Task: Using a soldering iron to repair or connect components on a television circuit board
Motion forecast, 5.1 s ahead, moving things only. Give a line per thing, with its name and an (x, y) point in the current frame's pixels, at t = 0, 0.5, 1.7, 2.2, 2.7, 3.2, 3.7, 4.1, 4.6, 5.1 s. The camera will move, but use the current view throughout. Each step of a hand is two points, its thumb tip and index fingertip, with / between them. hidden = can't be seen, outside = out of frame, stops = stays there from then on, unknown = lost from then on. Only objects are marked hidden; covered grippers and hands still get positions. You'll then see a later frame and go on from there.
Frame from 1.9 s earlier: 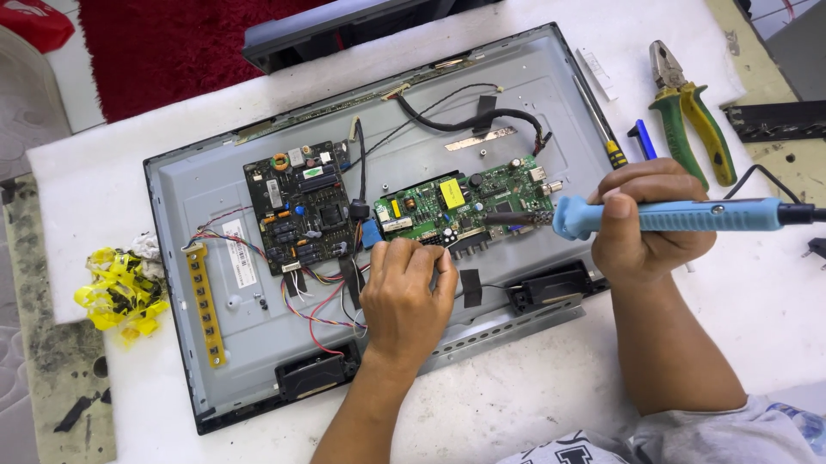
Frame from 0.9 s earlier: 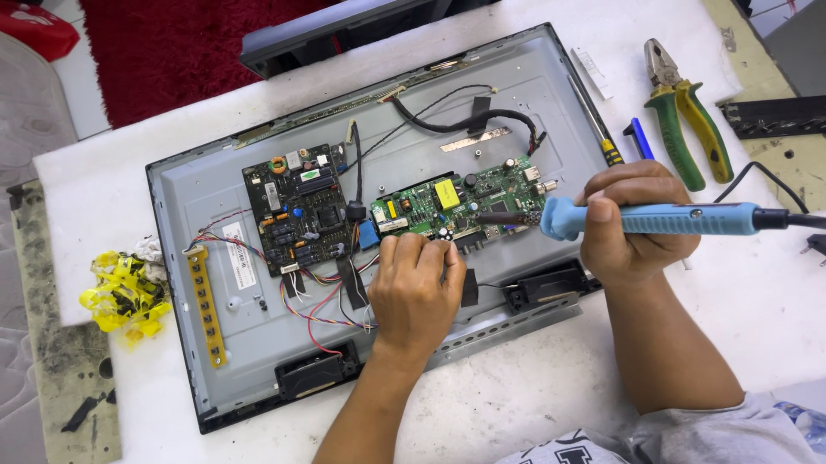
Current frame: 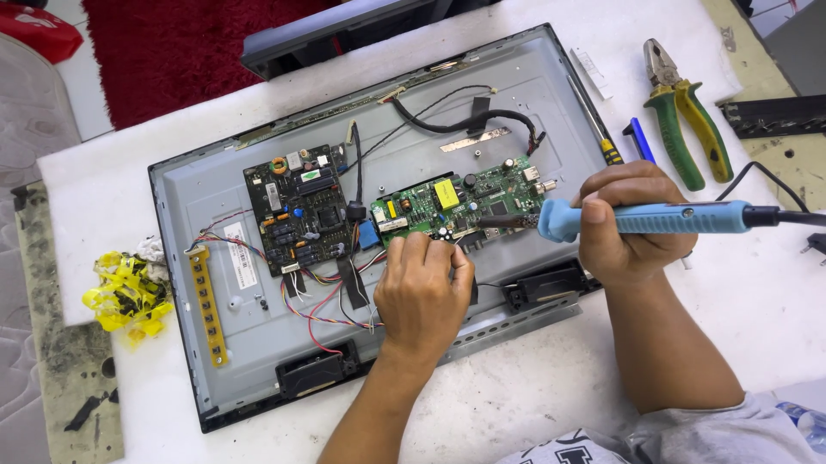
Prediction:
blue soldering iron: (627, 219) (632, 219) (602, 224) (606, 233) (582, 174) (531, 144) (513, 169) (510, 171) (508, 177) (504, 182)
thin connector wires: (462, 235) (428, 236) (414, 243) (413, 237) stops
left hand: (445, 247)/(446, 261) (411, 245)/(414, 260) (399, 252)/(399, 249) (401, 243)/(402, 248) (398, 241)/(395, 244) (396, 244)/(396, 248) (412, 239)/(410, 240) (397, 246)/(398, 253) stops
right hand: (592, 200)/(608, 214) (599, 198)/(610, 212) (566, 209)/(583, 217) (573, 215)/(583, 214) (533, 156)/(552, 173) (478, 128)/(499, 143) (465, 156)/(486, 168) (462, 158)/(488, 173) (456, 163)/(488, 184) (450, 173)/(487, 187)

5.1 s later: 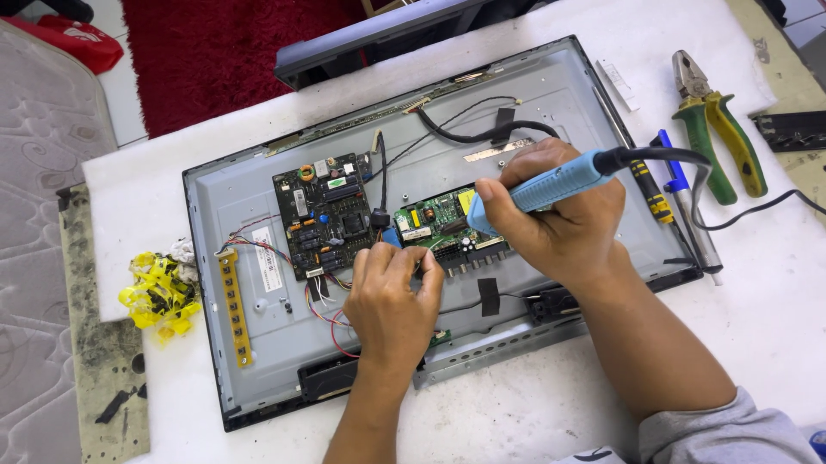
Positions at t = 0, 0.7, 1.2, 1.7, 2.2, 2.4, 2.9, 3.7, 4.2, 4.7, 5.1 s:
left hand: (422, 253)/(424, 257) (418, 251)/(419, 258) (422, 249)/(424, 255) (419, 253)/(418, 257) (416, 254)/(420, 261) (413, 259)/(414, 263) (401, 256)/(404, 265) (405, 259)/(409, 267) (411, 258)/(414, 265) stops
right hand: (479, 183)/(516, 198) (483, 179)/(513, 195) (483, 182)/(515, 197) (485, 181)/(519, 197) (484, 183)/(519, 202) (475, 188)/(504, 210) (477, 185)/(508, 209) (478, 196)/(495, 188) (488, 196)/(502, 182) (479, 199)/(493, 189) (477, 204)/(492, 192)

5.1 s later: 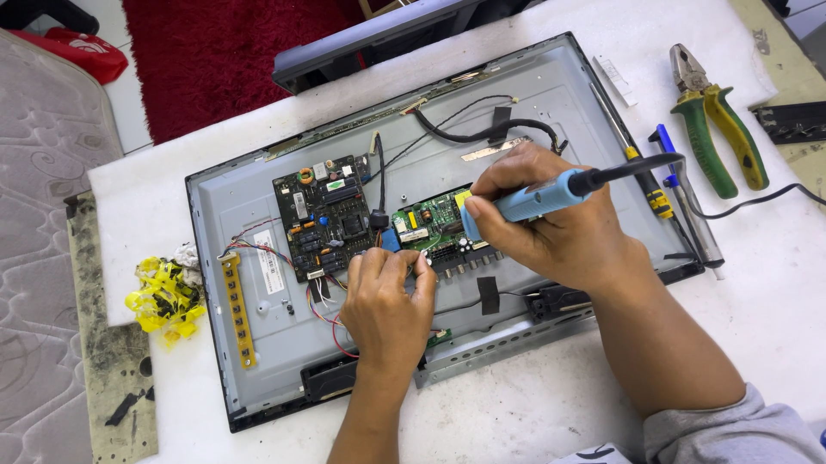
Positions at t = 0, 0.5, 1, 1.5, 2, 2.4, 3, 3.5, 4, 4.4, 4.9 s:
blue soldering iron: (521, 205) (532, 207) (523, 210) (521, 208) (515, 222) (514, 218) (544, 201) (530, 189) (544, 171) (544, 171) (548, 165)
thin connector wires: (430, 244) (435, 247) (433, 245) (433, 246) (438, 245) (438, 246) (403, 242) (408, 243) (425, 223) (424, 223) (431, 227)
left hand: (415, 257)/(415, 261) (419, 255)/(420, 262) (416, 251)/(419, 257) (417, 253)/(419, 258) (424, 250)/(425, 253) (428, 253)/(426, 253) (395, 251)/(395, 249) (404, 249)/(399, 247) (419, 225)/(410, 225) (414, 228)/(408, 229) (419, 228)/(414, 231)
right hand: (471, 204)/(485, 192) (476, 201)/(493, 191) (468, 202)/(486, 194) (469, 201)/(486, 192) (460, 207)/(483, 201) (458, 206)/(483, 201) (488, 189)/(508, 181) (476, 184)/(494, 175) (494, 162)/(507, 164) (494, 160)/(510, 159) (498, 158)/(510, 158)

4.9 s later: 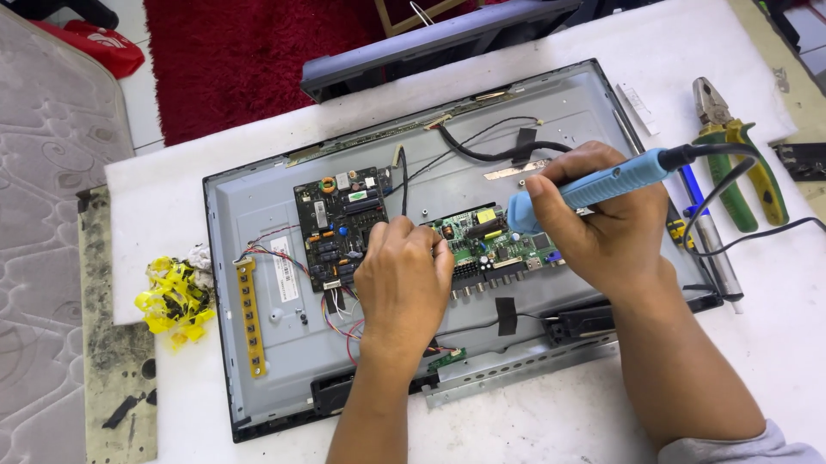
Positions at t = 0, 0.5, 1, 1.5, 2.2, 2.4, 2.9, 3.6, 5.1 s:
blue soldering iron: (583, 191) (593, 190) (584, 190) (578, 191) (582, 181) (582, 180) (581, 175) (581, 181) (645, 153)
thin connector wires: (450, 242) (449, 243) (449, 244) (449, 244) (447, 246) (447, 246) (446, 245) (445, 246) (434, 252)
left hand: (439, 243)/(433, 245) (436, 245)/(427, 246) (431, 247)/(425, 250) (434, 248)/(425, 255) (428, 248)/(421, 257) (429, 248)/(420, 256) (427, 249)/(422, 256) (432, 251)/(426, 256) (445, 252)/(415, 217)
right hand: (532, 181)/(544, 182) (538, 178)/(550, 182) (533, 178)/(544, 183) (530, 184)/(534, 185) (535, 170)/(543, 181) (534, 169)/(543, 179) (538, 168)/(539, 169) (537, 174)/(536, 172) (605, 125)/(607, 145)

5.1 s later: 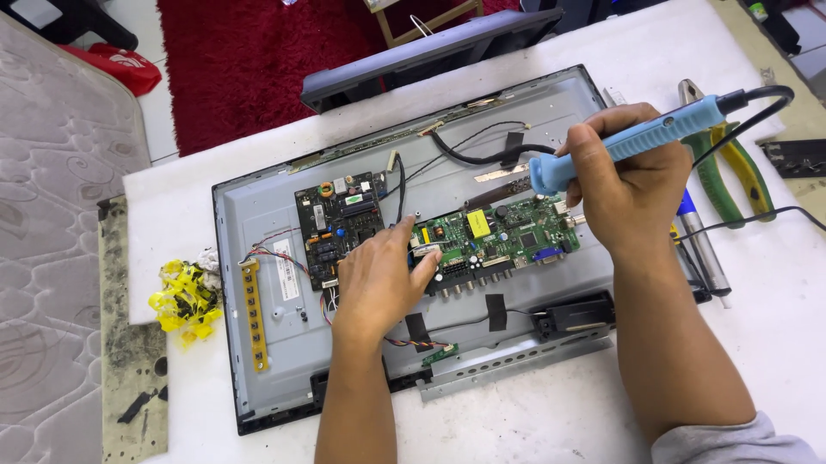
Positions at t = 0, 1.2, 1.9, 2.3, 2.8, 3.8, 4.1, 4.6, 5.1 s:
blue soldering iron: (613, 150) (694, 212) (680, 206) (660, 201) (604, 168) (541, 184) (519, 192) (536, 190) (546, 186)
green circuit board: (492, 236) (506, 254) (505, 251) (503, 245) (499, 239) stops
thin connector wires: (427, 250) (441, 270) (437, 271) (440, 268) (433, 259) (408, 279) (408, 279) (408, 279) (408, 268)
left hand: (437, 250)/(409, 218) (438, 275)/(430, 245) (437, 273)/(430, 241) (438, 264)/(425, 231) (431, 255)/(417, 223) (408, 238)/(389, 228) (376, 233)/(378, 234) (385, 242)/(391, 238) (394, 261)/(398, 260)
right hand: (575, 124)/(579, 143) (643, 178)/(647, 187) (619, 175)/(628, 183) (603, 173)/(617, 178) (557, 150)/(561, 164) (510, 171)/(518, 173) (482, 182)/(494, 177) (496, 179)/(506, 179) (511, 172)/(519, 176)

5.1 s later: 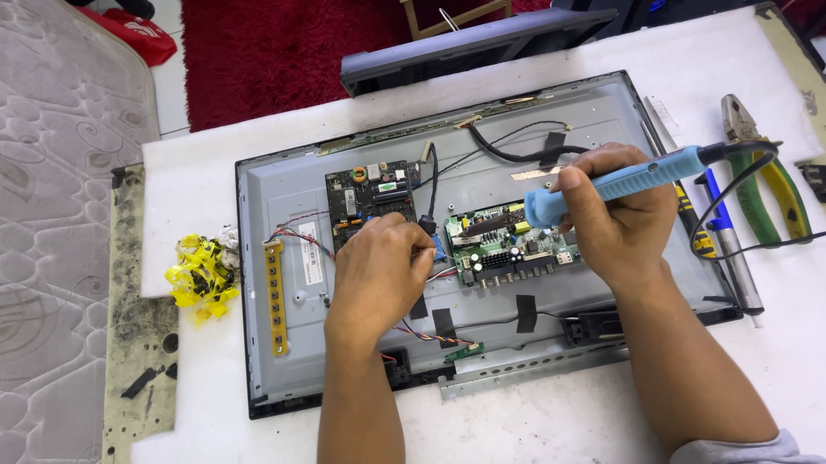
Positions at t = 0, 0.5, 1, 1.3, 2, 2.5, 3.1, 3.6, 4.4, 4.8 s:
blue soldering iron: (604, 188) (609, 193) (578, 252) (545, 302) (646, 227) (609, 234) (583, 250) (574, 261) (604, 232) (599, 235)
thin connector wires: (441, 262) (447, 261) (446, 262) (446, 263) (442, 263) (448, 263) (454, 266) (460, 269) (464, 248) (466, 250)
left hand: (427, 254)/(430, 253) (433, 253)/(435, 260) (424, 253)/(429, 261) (425, 253)/(424, 264) (425, 251)/(429, 256) (437, 255)/(433, 261) (439, 260)/(432, 266) (444, 262)/(438, 270) (452, 250)/(446, 256) (455, 248)/(446, 253)
right hand: (570, 171)/(574, 176) (570, 176)/(574, 192) (523, 239)/(551, 241) (479, 291)/(520, 279) (591, 202)/(610, 214) (558, 214)/(578, 226) (532, 231)/(557, 236) (520, 250)/(543, 244) (552, 214)/(576, 219) (548, 218)/(571, 218)

